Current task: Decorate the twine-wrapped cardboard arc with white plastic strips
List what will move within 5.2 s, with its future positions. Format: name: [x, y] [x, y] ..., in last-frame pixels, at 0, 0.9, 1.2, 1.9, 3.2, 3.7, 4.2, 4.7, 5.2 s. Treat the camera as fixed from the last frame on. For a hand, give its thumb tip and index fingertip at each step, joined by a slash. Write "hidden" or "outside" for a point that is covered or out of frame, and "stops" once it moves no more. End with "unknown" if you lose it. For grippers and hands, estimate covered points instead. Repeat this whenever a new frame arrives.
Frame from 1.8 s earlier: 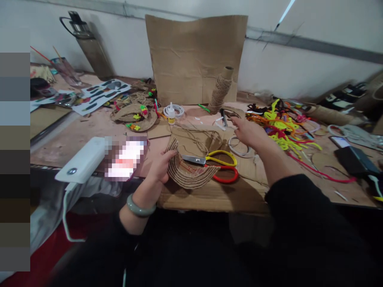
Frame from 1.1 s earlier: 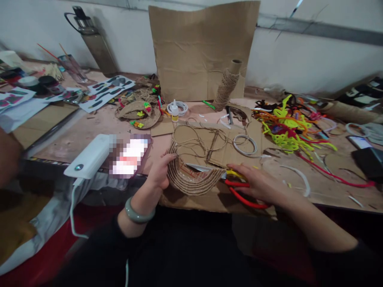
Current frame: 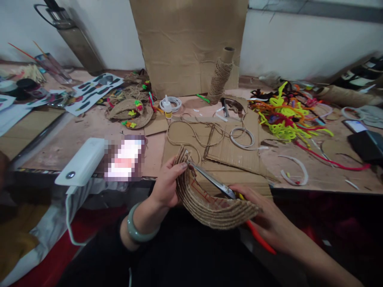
twine-wrapped cardboard arc: [208, 214] [214, 209] [214, 210] [215, 215] [221, 223] [218, 222] [208, 206] [195, 194] [200, 193]
scissors with red and yellow handles: [232, 195] [235, 192] [235, 194] [236, 196] [237, 198] [235, 196] [244, 174] [219, 161] [231, 152]
left hand: [188, 163]/[188, 164] [195, 163]/[193, 165] [194, 162]/[191, 164] [198, 163]/[195, 166] [200, 167]/[197, 167] [201, 167]/[196, 168] [188, 159]/[186, 163] [181, 154]/[178, 149] [193, 156]/[192, 153]
right hand: [236, 214]/[227, 191] [240, 211]/[230, 190] [237, 213]/[230, 191] [240, 213]/[232, 195] [239, 208]/[232, 192] [235, 204]/[230, 192] [237, 184]/[235, 170] [226, 163]/[224, 157] [184, 151]/[190, 156]

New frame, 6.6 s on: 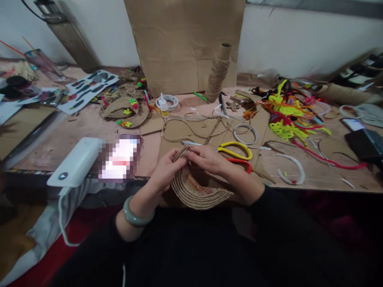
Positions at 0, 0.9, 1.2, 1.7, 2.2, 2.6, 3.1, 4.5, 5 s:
twine-wrapped cardboard arc: [195, 196] [195, 194] [192, 194] [192, 186] [191, 186] [191, 185] [190, 184] [188, 173] [189, 159]
right hand: [184, 154]/[190, 162] [186, 147]/[193, 155] [196, 137]/[197, 141] [191, 145]/[196, 155] [189, 151]/[190, 156] [189, 148]/[194, 156] [189, 152]/[187, 155] [190, 148]/[191, 152] [198, 138]/[198, 149]

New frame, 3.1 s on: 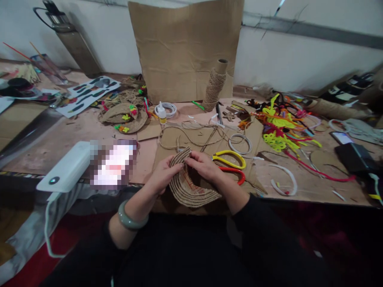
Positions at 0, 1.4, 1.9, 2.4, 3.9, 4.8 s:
twine-wrapped cardboard arc: [184, 191] [182, 181] [183, 167] [184, 156] [182, 138] [179, 170]
left hand: [185, 165]/[185, 160] [186, 165]/[186, 161] [187, 165]/[186, 162] [188, 165]/[187, 162] [171, 156]/[171, 156] [159, 169]/[161, 160]
right hand: [184, 160]/[182, 162] [185, 155]/[187, 159] [193, 146]/[194, 156] [193, 147]/[196, 157] [201, 145]/[204, 148] [200, 178]/[198, 166]

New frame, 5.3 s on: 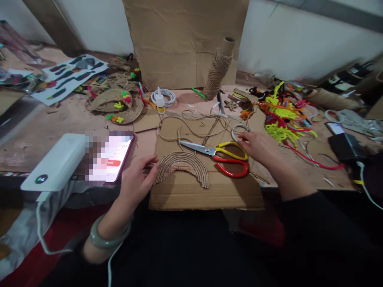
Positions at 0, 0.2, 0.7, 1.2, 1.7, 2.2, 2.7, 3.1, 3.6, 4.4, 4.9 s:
twine-wrapped cardboard arc: [183, 161] [183, 161] [183, 161] [183, 161] [183, 161] [183, 161] [183, 161] [183, 161] [184, 159] [180, 134] [197, 166]
coil of white plastic strip: [241, 133] [241, 134] [258, 136] [239, 151] [180, 160] [171, 164] [176, 191] [217, 174] [220, 189] [183, 209] [214, 208]
left hand: [158, 165]/[156, 157] [158, 168]/[157, 162] [159, 168]/[159, 162] [162, 168]/[163, 161] [164, 162]/[169, 172] [156, 154]/[156, 163] [164, 164]/[168, 173] [175, 177]/[167, 155] [169, 170]/[171, 152] [164, 160]/[140, 139] [188, 181]/[189, 164]
right hand: [239, 140]/[238, 138] [239, 138]/[239, 143] [268, 129]/[264, 131] [250, 145]/[244, 138] [196, 158]/[186, 147] [205, 155]/[189, 138] [193, 194]/[175, 198] [222, 164]/[211, 153] [213, 171]/[210, 173] [188, 177]/[184, 174] [195, 186]/[207, 194]

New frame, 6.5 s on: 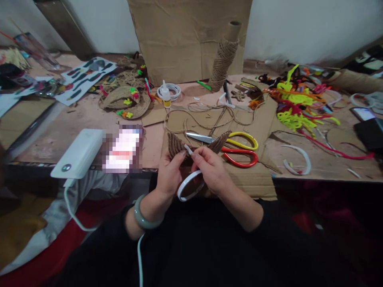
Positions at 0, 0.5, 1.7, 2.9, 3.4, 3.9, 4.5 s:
twine-wrapped cardboard arc: [190, 158] [191, 159] [186, 156] [189, 174] [191, 177] [189, 165] [185, 158]
coil of white plastic strip: [191, 186] [192, 186] [194, 185] [218, 196] [228, 196] [229, 189] [224, 185]
left hand: [186, 149]/[186, 144] [186, 152]/[184, 147] [183, 146]/[176, 143] [188, 153]/[184, 147] [192, 156]/[188, 149] [196, 163]/[194, 152] [196, 162]/[196, 155]
right hand: [191, 152]/[194, 160] [190, 153]/[193, 161] [192, 162]/[188, 154] [209, 182]/[196, 173] [208, 175]/[210, 169] [208, 166]/[217, 168] [206, 161]/[210, 160]

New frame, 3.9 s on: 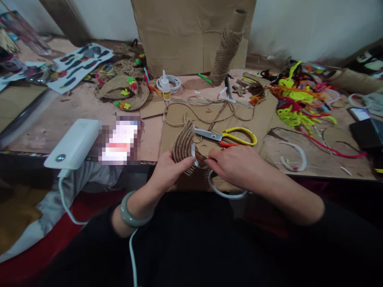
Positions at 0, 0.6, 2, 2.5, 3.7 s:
twine-wrapped cardboard arc: [188, 158] [183, 150] [184, 147] [184, 141] [184, 141]
coil of white plastic strip: [227, 183] [222, 178] [221, 158] [228, 160] [227, 159]
left hand: [195, 156]/[193, 145] [195, 155]/[195, 148] [199, 151]/[198, 142] [195, 141]/[190, 129] [190, 138]/[189, 130]
right hand: [207, 160]/[216, 162] [206, 154]/[209, 154] [213, 151]/[220, 152] [210, 140]/[214, 132] [208, 139]/[209, 140]

